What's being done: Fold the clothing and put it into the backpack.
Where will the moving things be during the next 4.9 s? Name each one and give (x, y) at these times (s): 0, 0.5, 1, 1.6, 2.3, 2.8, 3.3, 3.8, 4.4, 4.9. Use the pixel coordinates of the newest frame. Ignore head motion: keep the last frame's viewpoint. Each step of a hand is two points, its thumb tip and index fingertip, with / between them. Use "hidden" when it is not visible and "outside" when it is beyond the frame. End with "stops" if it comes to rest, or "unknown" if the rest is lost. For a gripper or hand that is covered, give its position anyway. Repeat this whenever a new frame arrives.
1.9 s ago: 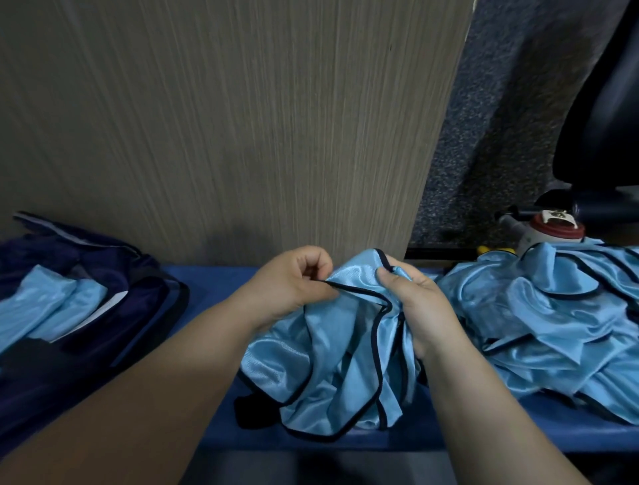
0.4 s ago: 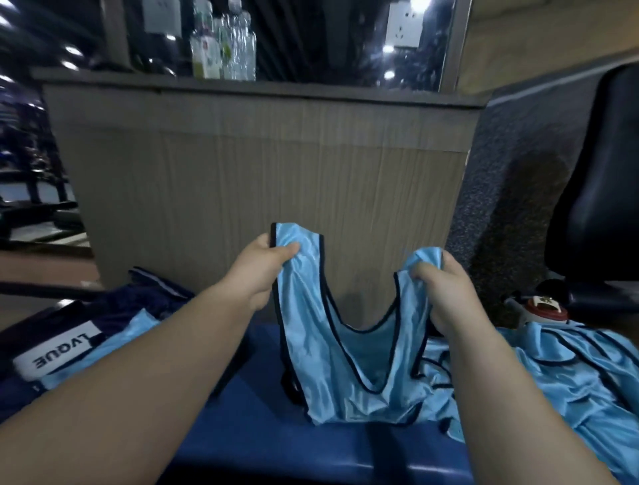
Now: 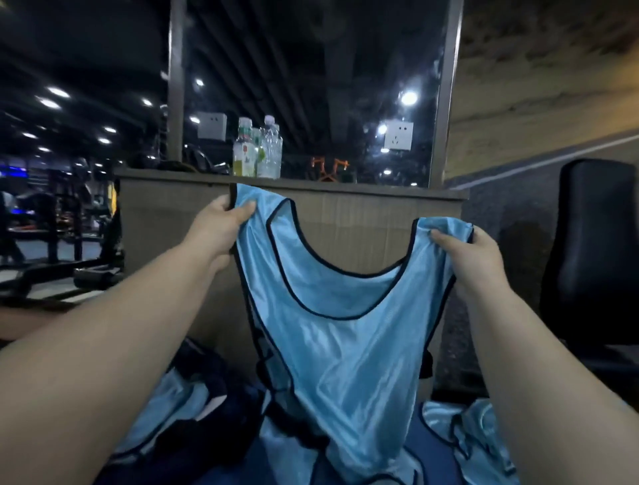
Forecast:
light blue sports bib with black trim: (344, 355) (322, 336) (319, 336) (325, 343) (328, 342) (324, 339) (301, 339) (309, 333) (306, 344) (307, 342)
left hand: (255, 199)/(253, 198) (228, 161)/(219, 151) (208, 171)/(210, 178) (218, 210)/(218, 207) (249, 189)/(226, 191) (277, 192)/(257, 192) (319, 210)/(322, 213) (310, 213)/(313, 200) (318, 250)/(303, 225) (312, 269)/(303, 237)
right hand: (430, 230)/(439, 225) (428, 174)/(437, 167) (420, 189)/(432, 183) (424, 203)/(433, 203) (418, 194)/(426, 200) (387, 188)/(398, 190) (322, 200)/(325, 190) (319, 229)/(305, 193) (313, 208)/(320, 212) (311, 196)/(327, 200)

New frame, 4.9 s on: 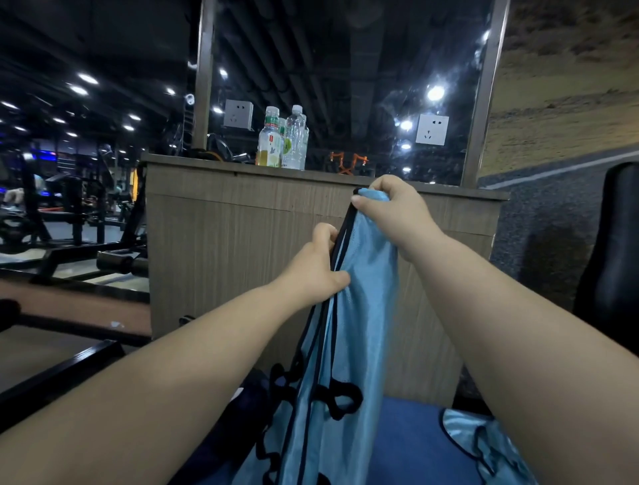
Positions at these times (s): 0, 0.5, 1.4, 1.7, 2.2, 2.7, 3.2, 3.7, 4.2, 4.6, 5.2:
light blue sports bib with black trim: (339, 350) (350, 349) (338, 383) (354, 392) (357, 388) (347, 373) (359, 385) (343, 377) (337, 368) (341, 375) (355, 358)
left hand: (346, 272)/(338, 239) (347, 285)/(347, 250) (344, 293)/(340, 273) (366, 312)/(348, 276) (366, 317)/(352, 264) (351, 300)/(355, 302) (351, 310)/(346, 304) (342, 349)/(350, 325) (336, 313)/(337, 309) (351, 310)/(341, 299) (314, 346)/(325, 328)
right hand: (350, 196)/(369, 201) (376, 186)/(397, 196) (356, 276)/(345, 277) (343, 282)/(345, 274) (335, 263)/(356, 257) (368, 281)/(370, 268) (350, 309)/(342, 306) (349, 327)/(352, 295) (340, 315)/(359, 284) (333, 299)/(362, 283) (357, 286)/(383, 279)

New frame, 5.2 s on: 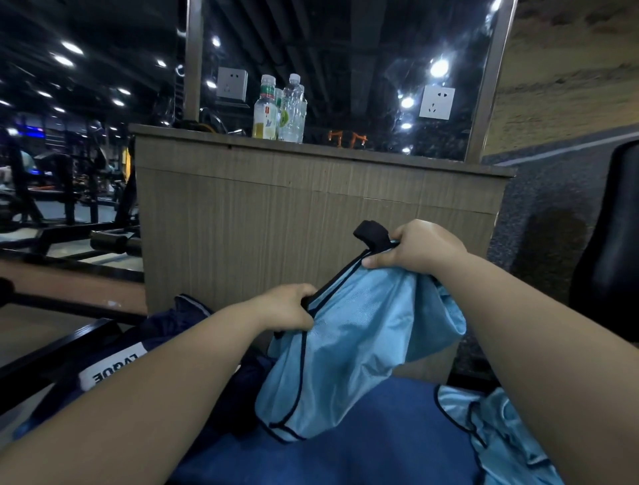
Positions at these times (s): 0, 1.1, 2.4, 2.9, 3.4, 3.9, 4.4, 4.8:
light blue sports bib with black trim: (354, 335) (351, 360) (313, 400) (326, 428) (307, 428) (347, 435) (344, 437) (343, 430)
left hand: (312, 323)/(324, 306) (326, 336)/(329, 302) (271, 340)/(261, 354) (272, 348)/(276, 340) (365, 421)/(359, 399) (378, 425)/(370, 392) (418, 458)/(412, 419) (406, 411)/(403, 403)
right hand: (357, 262)/(384, 256) (339, 293)/(353, 296) (347, 347)/(365, 346) (445, 368)/(464, 399) (460, 442)/(466, 443) (482, 391)/(482, 396) (483, 399)/(483, 402) (451, 379)/(445, 365)

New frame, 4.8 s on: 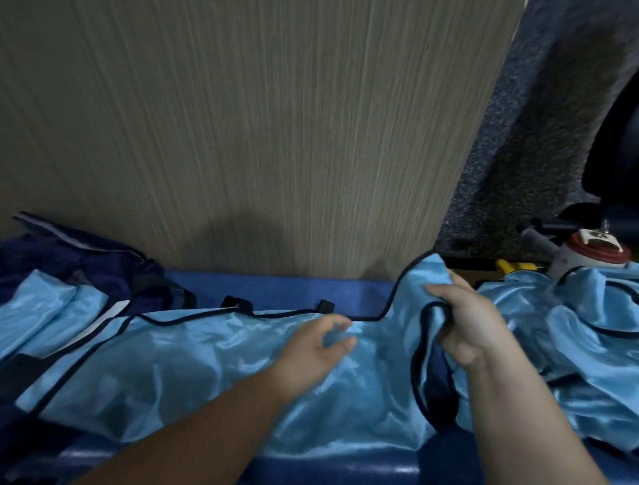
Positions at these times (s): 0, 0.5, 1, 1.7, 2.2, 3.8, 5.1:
light blue sports bib with black trim: (265, 375) (231, 375) (234, 379) (232, 378) (234, 377) (347, 362) (306, 361)
left hand: (355, 337)/(354, 324) (291, 326)/(278, 313) (243, 342)/(247, 290) (309, 369)/(306, 339) (314, 372)/(314, 321) (326, 338)/(319, 311) (309, 341)/(309, 311)
right hand: (421, 289)/(414, 270) (296, 350)/(300, 297) (356, 359)/(358, 354) (353, 332)/(347, 331) (347, 303)/(368, 324) (395, 288)/(386, 277) (359, 318)/(347, 306)

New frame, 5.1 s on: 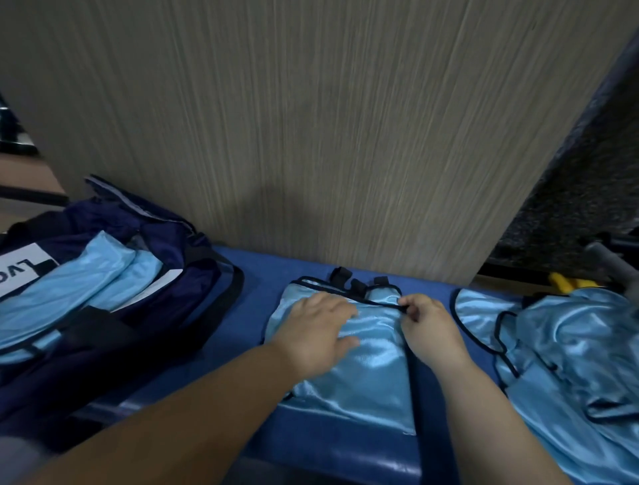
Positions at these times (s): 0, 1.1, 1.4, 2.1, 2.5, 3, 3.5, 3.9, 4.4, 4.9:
light blue sports bib with black trim: (349, 352) (343, 353) (333, 351) (333, 345) (338, 339) (339, 342) (339, 342) (340, 334) (330, 341) (351, 344)
left hand: (357, 332)/(358, 302) (351, 338)/(350, 317) (276, 351)/(289, 356) (279, 403)/(292, 367) (283, 327)/(284, 327) (290, 321)/(274, 324) (290, 334)/(297, 336) (287, 344)/(290, 329) (279, 305)/(279, 318) (340, 308)/(325, 291)
right hand: (408, 316)/(395, 303) (393, 324)/(396, 320) (409, 385)/(385, 380) (382, 378)/(383, 383) (395, 337)/(393, 343) (395, 337)/(402, 344) (404, 371)/(387, 353) (391, 358)/(385, 350) (390, 319)/(395, 338) (398, 319)/(417, 330)

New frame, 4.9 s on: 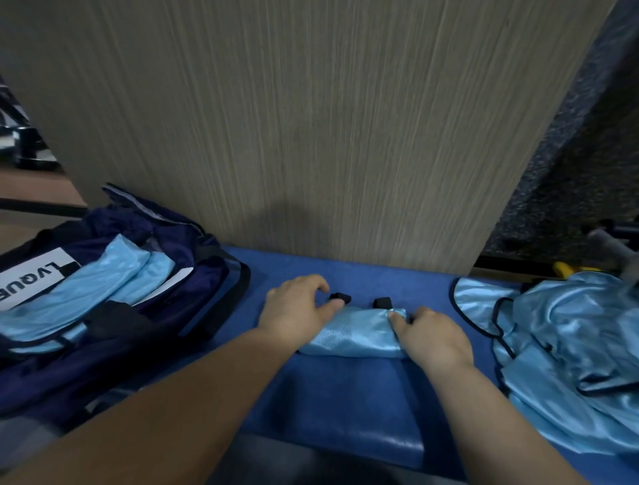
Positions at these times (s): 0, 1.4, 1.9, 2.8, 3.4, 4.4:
light blue sports bib with black trim: (351, 331) (176, 269) (104, 282) (103, 284) (97, 272) (85, 294)
left hand: (339, 297)/(325, 282) (177, 241)/(175, 272) (93, 270)/(74, 272) (114, 276)/(128, 257) (143, 285)/(152, 270) (344, 313)/(335, 295)
right hand: (395, 306)/(415, 318) (210, 264)/(214, 257) (159, 276)/(163, 272) (172, 274)/(163, 275) (174, 287)/(171, 303) (397, 314)/(396, 314)

